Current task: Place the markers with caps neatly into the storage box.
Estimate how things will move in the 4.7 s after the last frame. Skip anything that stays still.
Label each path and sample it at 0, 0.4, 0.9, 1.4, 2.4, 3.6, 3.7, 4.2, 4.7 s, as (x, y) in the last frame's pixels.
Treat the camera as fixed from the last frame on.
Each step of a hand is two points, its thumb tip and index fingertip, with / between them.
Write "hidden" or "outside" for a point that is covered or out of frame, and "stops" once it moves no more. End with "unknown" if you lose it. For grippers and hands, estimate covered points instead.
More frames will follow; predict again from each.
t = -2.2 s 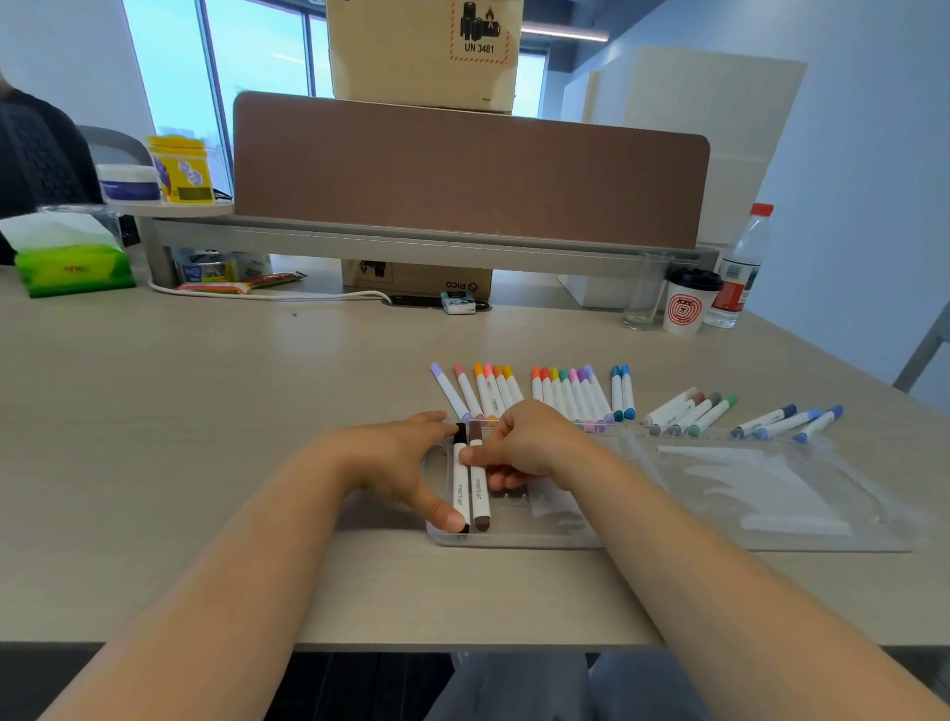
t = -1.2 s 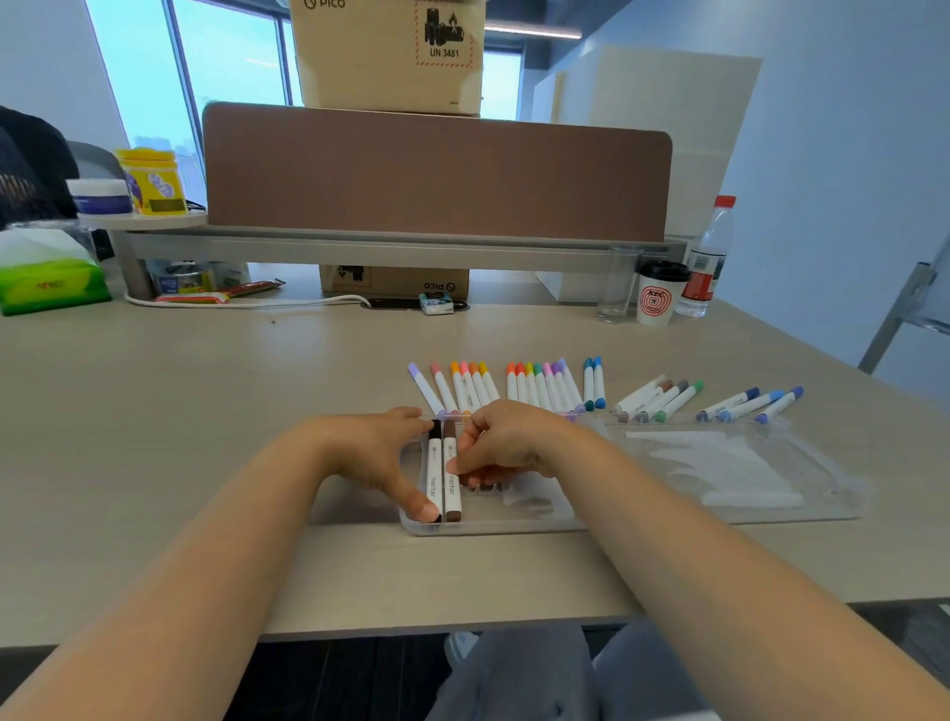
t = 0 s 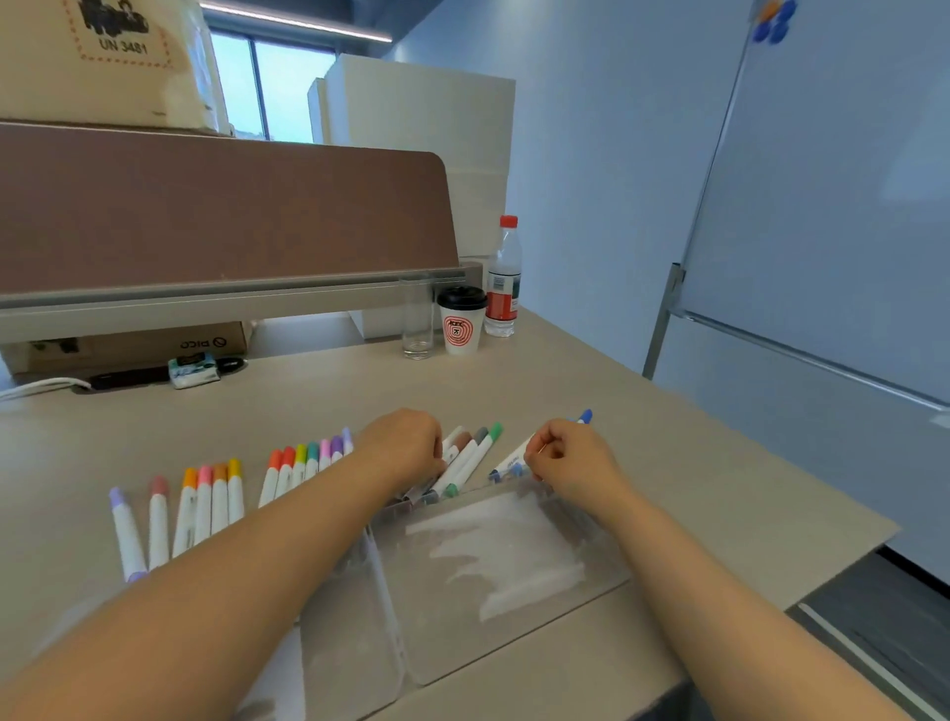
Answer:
light brown-capped marker: (450, 452) (453, 444) (406, 462) (190, 625) (140, 699) (121, 719) stops
gray-capped marker: (459, 462) (459, 462) (459, 462) (459, 462) (459, 462) hidden hidden (420, 431) (230, 608)
left hand: (445, 458)/(433, 459) (449, 451)/(434, 454) (398, 480)/(393, 470) (134, 611)/(149, 566) (113, 642)/(147, 581) (359, 517)/(358, 508) (358, 519)/(357, 510) (325, 510)/(337, 497) (165, 586)/(173, 568)
right hand: (537, 457)/(531, 459) (521, 453)/(521, 457) (400, 442)/(397, 442) (142, 577)/(170, 541) (127, 678)/(152, 653) (447, 470)/(452, 449) (447, 469)/(451, 448) (410, 442)/(426, 416) (198, 637)/(224, 572)

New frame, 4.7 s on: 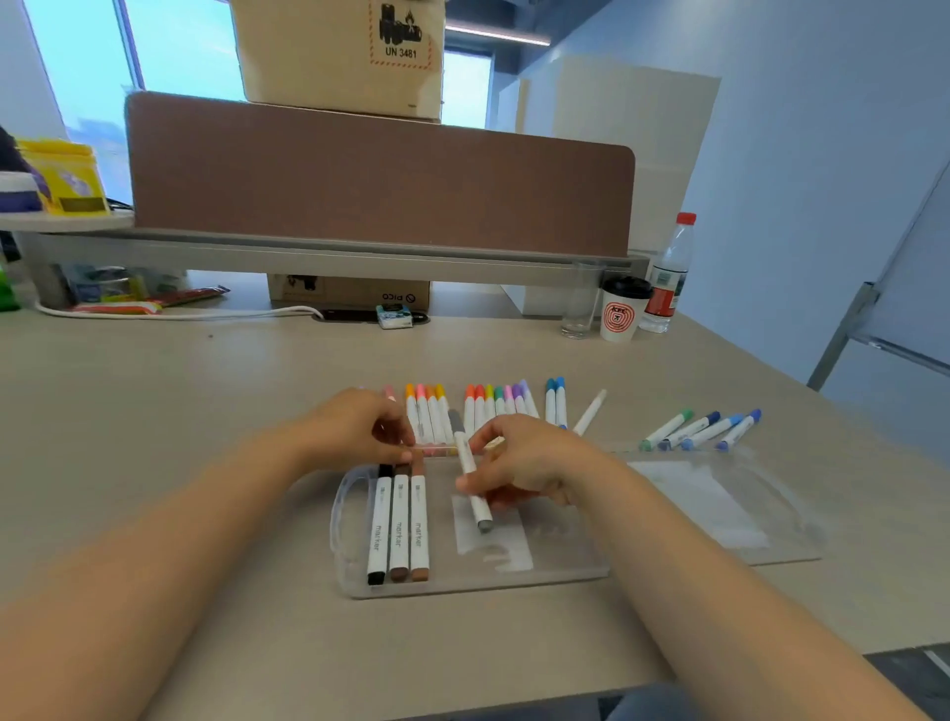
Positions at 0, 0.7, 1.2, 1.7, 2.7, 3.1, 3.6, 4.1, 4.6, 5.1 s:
gray-capped marker: (472, 479) (435, 518) stops
off-white-capped marker: (591, 412) (591, 412) (591, 412) (574, 405) (537, 389) (487, 442) (463, 497) (456, 504) (455, 511) (454, 513)
left hand: (415, 456)/(417, 447) (411, 454)/(417, 443) (411, 456)/(417, 444) (416, 445)/(418, 439) (417, 441)/(415, 437) (411, 465)/(417, 436) (405, 484)/(419, 438) (407, 483)/(419, 436) stops
right hand: (452, 491)/(464, 454) (427, 506)/(417, 481) (423, 513)/(453, 498) (550, 411)/(549, 408) (544, 404)/(545, 365) (487, 450)/(468, 434) (442, 492)/(458, 489) (445, 486)/(457, 496) (443, 497)/(462, 507) (452, 503)/(462, 508)

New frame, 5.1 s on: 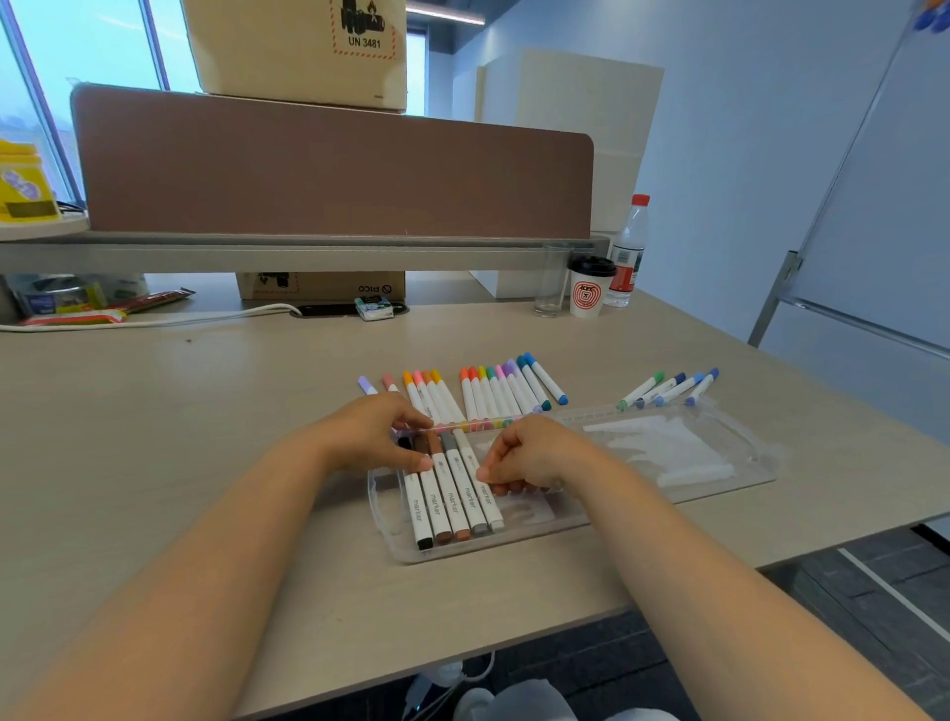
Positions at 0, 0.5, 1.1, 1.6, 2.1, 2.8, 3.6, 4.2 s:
navy-capped marker: (661, 389) (661, 389) (661, 389) (646, 386) (621, 349) (504, 442) (496, 451) (495, 476)
left hand: (432, 458)/(435, 418) (545, 396)/(545, 394) (567, 413)/(575, 413) (553, 416)/(570, 415) (538, 403)/(544, 398) (448, 449)/(454, 436) stops
right hand: (473, 473)/(483, 476) (597, 397)/(598, 401) (644, 391)/(648, 395) (628, 391)/(631, 390) (616, 375)/(598, 374) (473, 443)/(499, 458) (477, 439)/(494, 467) (468, 470)/(496, 467)

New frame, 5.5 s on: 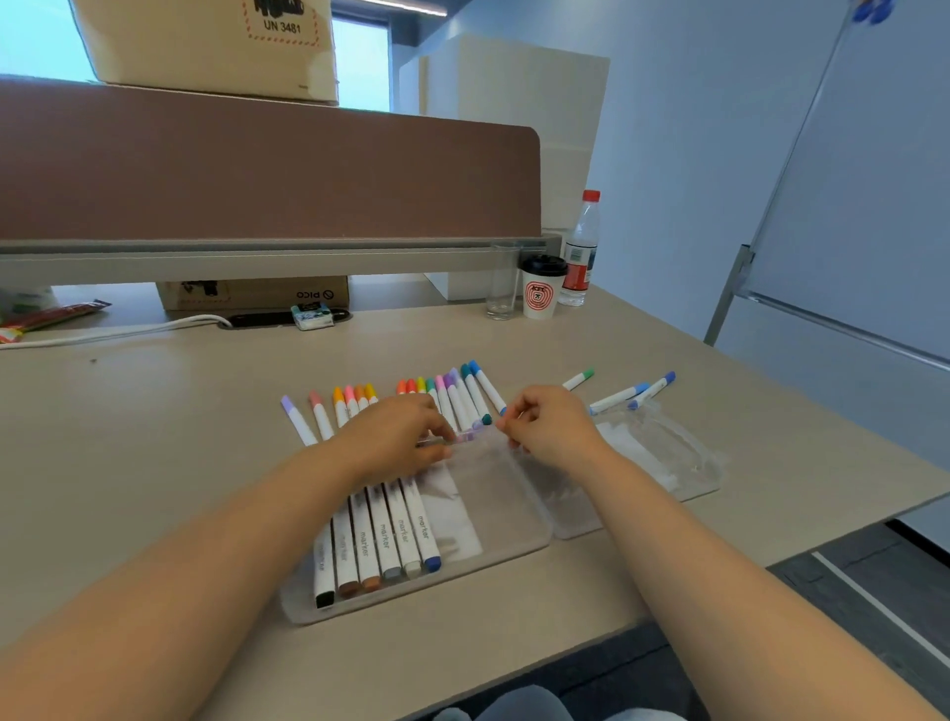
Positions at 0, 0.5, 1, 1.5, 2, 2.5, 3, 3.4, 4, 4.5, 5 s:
royal blue-capped marker: (652, 391) (660, 385) (613, 365) (588, 355) (469, 441) (438, 494) (442, 499) (441, 501) (449, 502) stops
bright blue-capped marker: (490, 389) (490, 389) (490, 389) (490, 389) (490, 389) (490, 389) (490, 389) (490, 389) (485, 386) (490, 375) (479, 418)
left hand: (457, 444)/(460, 430) (479, 430)/(494, 425) (475, 433)/(490, 428) (477, 432)/(487, 425) (402, 462)/(410, 437) (401, 463)/(411, 441) (400, 463)/(411, 442) (402, 461)/(412, 440) (406, 448)/(431, 433) (418, 458)/(431, 435) (414, 459)/(428, 438)
right hand: (501, 419)/(504, 424) (633, 406)/(622, 397) (610, 398)/(616, 369) (609, 352)/(600, 333) (488, 435)/(509, 451) (441, 468)/(436, 457) (418, 483)/(438, 477) (423, 501)/(438, 489) (502, 403)/(497, 393) (505, 395)/(495, 374) (487, 420)/(499, 420)

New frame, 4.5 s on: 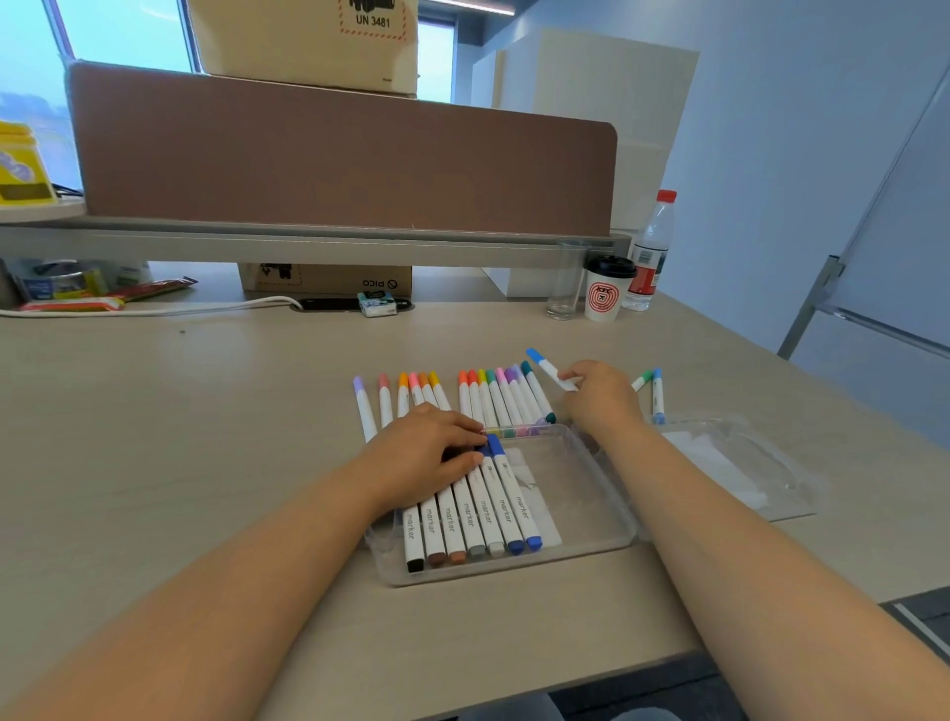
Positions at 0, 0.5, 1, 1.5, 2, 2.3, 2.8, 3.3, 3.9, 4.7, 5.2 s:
bright blue-capped marker: (555, 373) (548, 415) (522, 475) (530, 485) (530, 491) (530, 492) (536, 497) stops
pale blue-capped marker: (658, 397) (658, 397) (658, 397) (658, 397) (658, 397) (658, 397) (663, 375) (643, 382) (605, 394) (551, 483) (548, 483)
left hand: (484, 449)/(496, 428) (480, 450)/(492, 430) (481, 450)/(490, 431) (481, 450)/(493, 430) (483, 451)/(504, 433) (485, 451)/(506, 434) (543, 425)/(549, 419) (536, 428)/(542, 424) (520, 432)/(526, 421) (512, 478)/(509, 423) (512, 479)/(508, 425)
right hand: (571, 395)/(561, 372) (557, 417)/(571, 419) (510, 473)/(517, 453) (519, 476)/(514, 445) (521, 487)/(524, 469) (523, 486)/(529, 476) (648, 399)/(632, 395) (659, 405)/(649, 393) (598, 418)/(610, 357) (538, 480)/(527, 447) (534, 477)/(521, 441)

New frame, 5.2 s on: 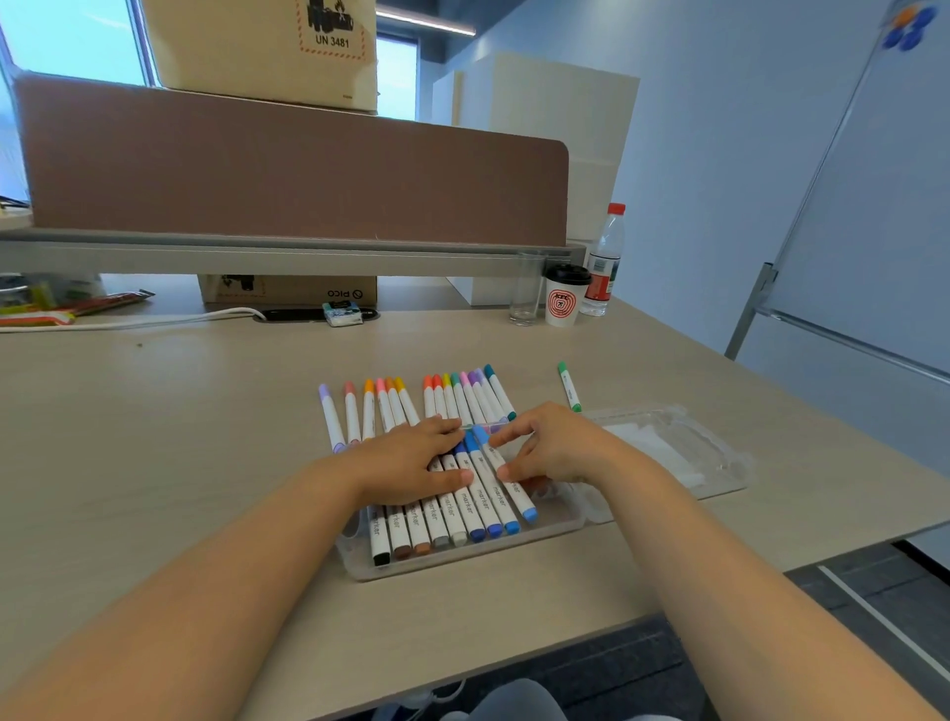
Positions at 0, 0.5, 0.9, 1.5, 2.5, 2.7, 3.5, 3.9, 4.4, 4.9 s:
teal-capped marker: (500, 392) (500, 392) (500, 392) (500, 392) (546, 402) (548, 426) (521, 477) (520, 476) (520, 479) (523, 485)
left hand: (474, 474)/(471, 424) (473, 473)/(474, 428) (478, 460)/(483, 428) (507, 448)/(493, 445) (495, 452)/(498, 441) (488, 458)/(496, 440) (485, 457)/(491, 435) (485, 459)/(490, 437) (489, 451)/(506, 431) (486, 445)/(508, 433)
right hand: (495, 471)/(483, 439) (495, 479)/(488, 450) (507, 435)/(507, 429) (533, 395)/(530, 387) (538, 401)/(522, 404) (539, 412)/(521, 428) (504, 454)/(511, 454) (515, 470)/(510, 458) (518, 478)/(514, 461) (565, 400)/(566, 401)

